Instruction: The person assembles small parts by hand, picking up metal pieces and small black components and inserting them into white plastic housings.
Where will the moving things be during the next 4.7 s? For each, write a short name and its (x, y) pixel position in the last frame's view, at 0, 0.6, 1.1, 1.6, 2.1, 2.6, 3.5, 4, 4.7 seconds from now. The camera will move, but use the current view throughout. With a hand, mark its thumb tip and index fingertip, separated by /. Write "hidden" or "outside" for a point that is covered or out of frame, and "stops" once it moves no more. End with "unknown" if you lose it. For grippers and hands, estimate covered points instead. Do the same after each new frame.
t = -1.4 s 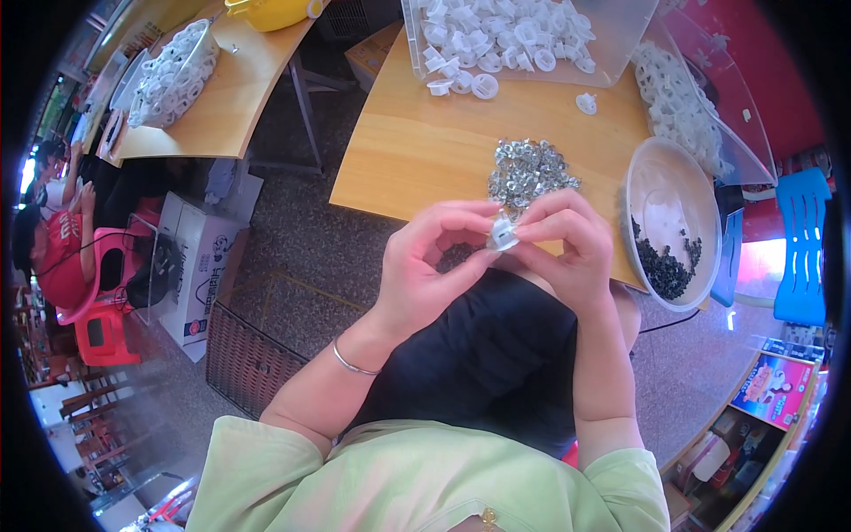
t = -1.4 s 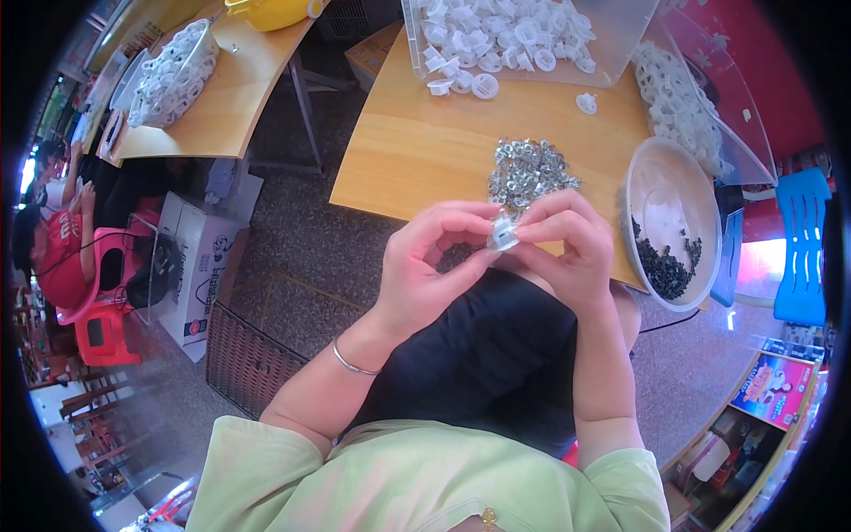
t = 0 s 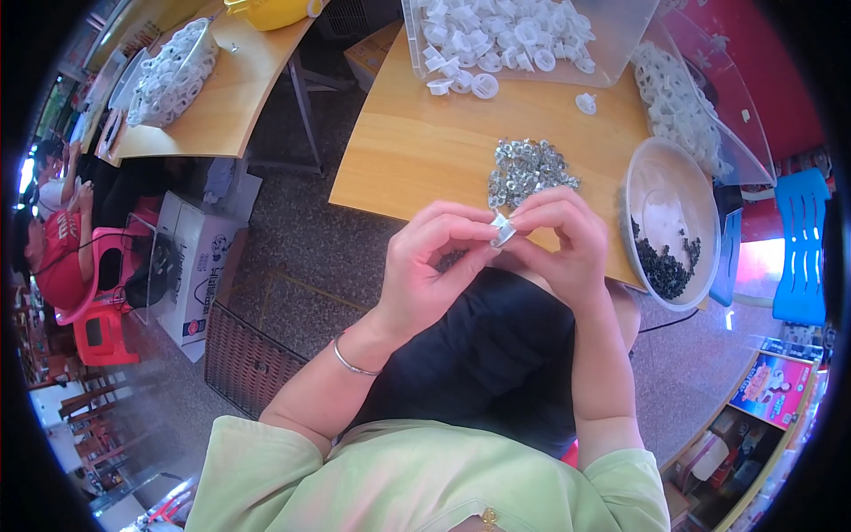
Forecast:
right hand: (508, 234)/(521, 219) (510, 236)/(521, 223) (512, 234)/(520, 222) (510, 235)/(519, 217) (501, 241)/(517, 226) (494, 249)/(512, 238) (495, 248)/(508, 237) (502, 235)/(514, 226) (506, 227)/(517, 206)

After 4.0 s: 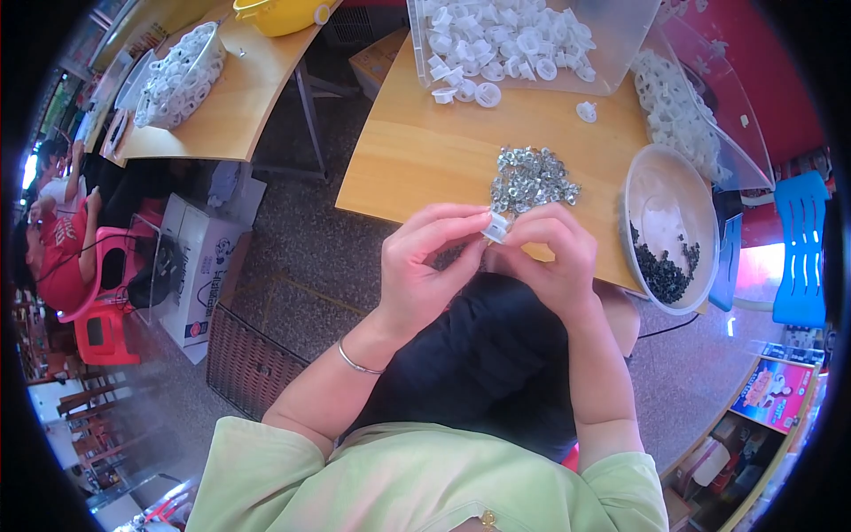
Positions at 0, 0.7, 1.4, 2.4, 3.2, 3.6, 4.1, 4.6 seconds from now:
white plastic housing: (496, 227) (496, 224) (495, 225) (506, 241) (500, 248) (497, 245) (603, 158) hidden
left hand: (483, 239)/(492, 215) (490, 243)/(488, 238) (490, 244)/(485, 241) (490, 252)/(490, 250) (489, 257)/(483, 255) (487, 253)/(480, 251) (480, 235)/(485, 222) (471, 226)/(494, 223)
right hand: (505, 239)/(517, 230) (509, 232)/(520, 211) (507, 230)/(518, 214) (508, 249)/(531, 241) (505, 259)/(521, 250) (502, 255)/(518, 242) (615, 155)/(613, 145) (684, 91)/(687, 75)

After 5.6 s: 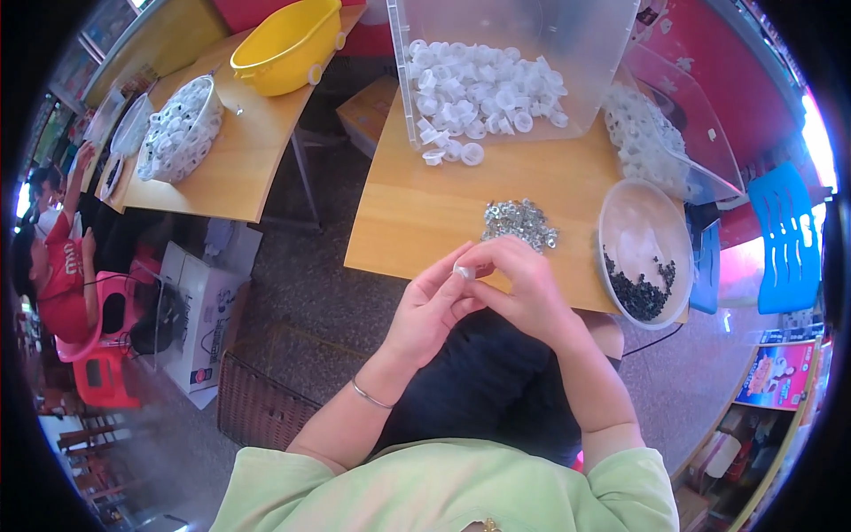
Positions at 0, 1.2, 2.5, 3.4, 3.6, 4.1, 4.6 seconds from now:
white plastic housing: (464, 271) (453, 271) (426, 262) (417, 254) (422, 259) (425, 262) (446, 256)
left hand: (459, 265)/(472, 240) (445, 265)/(458, 252) (413, 254)/(427, 247) (413, 243)/(428, 238) (413, 244)/(431, 242) (420, 246)/(435, 246) (430, 247)/(444, 242)
right hand: (479, 280)/(476, 259) (516, 245)/(516, 234) (523, 214)/(519, 211) (527, 238)/(529, 234) (521, 244)/(525, 238) (526, 244)/(518, 234) (506, 235)/(501, 212)

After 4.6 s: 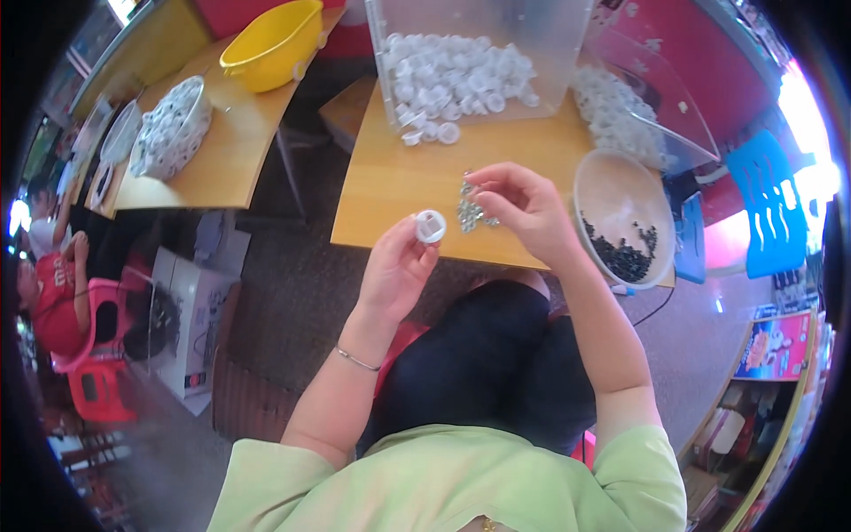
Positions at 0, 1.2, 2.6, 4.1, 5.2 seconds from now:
white plastic housing: (429, 226) (449, 222) (504, 154) (518, 163) (513, 165)
small metal piece: (468, 177) (498, 189) (541, 158) (524, 171) (523, 171)
left hand: (413, 218)/(426, 213) (430, 218)/(445, 206) (483, 130)/(500, 139) (525, 163)/(525, 147) (522, 163)/(525, 149)
right hand: (484, 198)/(477, 178) (511, 181)/(508, 178) (552, 157)/(549, 157) (533, 169)/(533, 169) (532, 169)/(530, 170)

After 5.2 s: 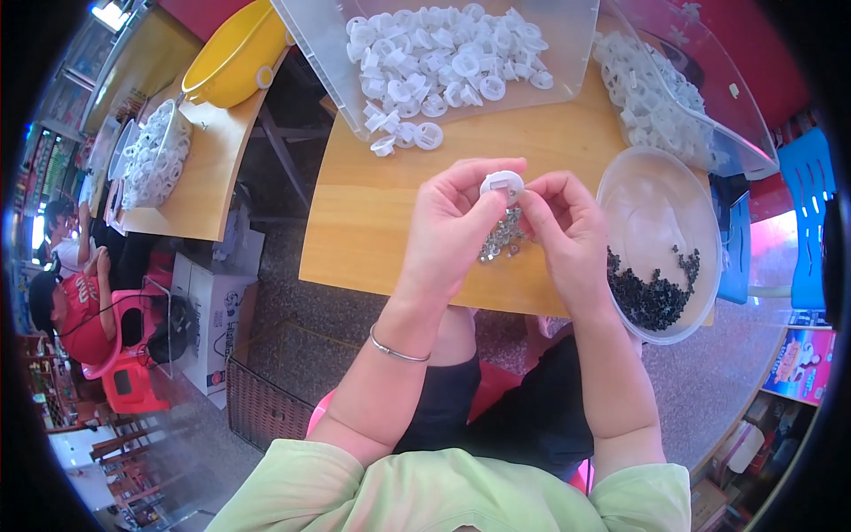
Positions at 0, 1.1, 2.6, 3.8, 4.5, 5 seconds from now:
white plastic housing: (501, 188) (507, 173) (524, 181) (536, 183) (526, 179) (519, 180)
small metal piece: (517, 194) (539, 179) (525, 185) hidden (525, 180) (519, 181)
left hand: (512, 185)/(520, 160) (481, 158)/(505, 146) (509, 177)/(515, 159) (526, 192)/(529, 164) (511, 172)/(521, 156) (512, 178)/(513, 156)
right hand: (529, 192)/(528, 191) (556, 185)/(557, 171) (535, 198)/(539, 187) (535, 189)/(546, 170) (535, 191)/(539, 162) (527, 195)/(532, 165)

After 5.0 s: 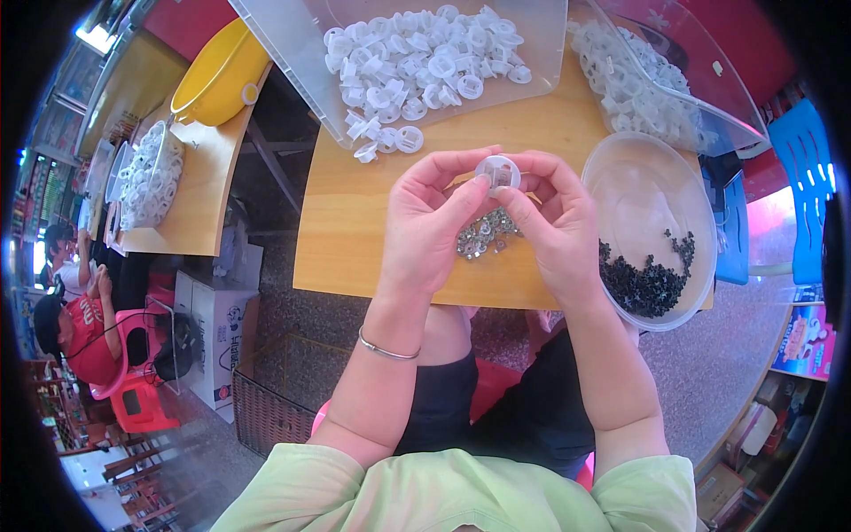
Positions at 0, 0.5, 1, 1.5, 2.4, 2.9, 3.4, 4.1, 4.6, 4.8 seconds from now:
white plastic housing: (497, 176) (494, 180) (502, 176) (501, 180) (508, 180) (490, 167) (496, 175) (554, 138) (524, 184) (522, 184)
small metal piece: (497, 177) (494, 181) (502, 178) (501, 181) (509, 182) (490, 168) (496, 177) (554, 141) (523, 186) (520, 187)
left hand: (489, 175)/(489, 152) (487, 178)/(488, 158) (491, 178)/(495, 152) (496, 180)/(494, 154) (502, 188)/(499, 154) (485, 177)/(486, 147) (495, 182)/(494, 156) (514, 116)/(555, 120) (493, 160)/(525, 155) (491, 160)/(522, 154)
right hand: (507, 190)/(510, 160) (504, 194)/(507, 165) (519, 186)/(515, 159) (520, 186)/(515, 159) (529, 198)/(527, 165) (612, 211)/(613, 196) (594, 225)/(596, 210) (611, 184)/(608, 171) (583, 183)/(584, 152) (575, 191)/(579, 161)

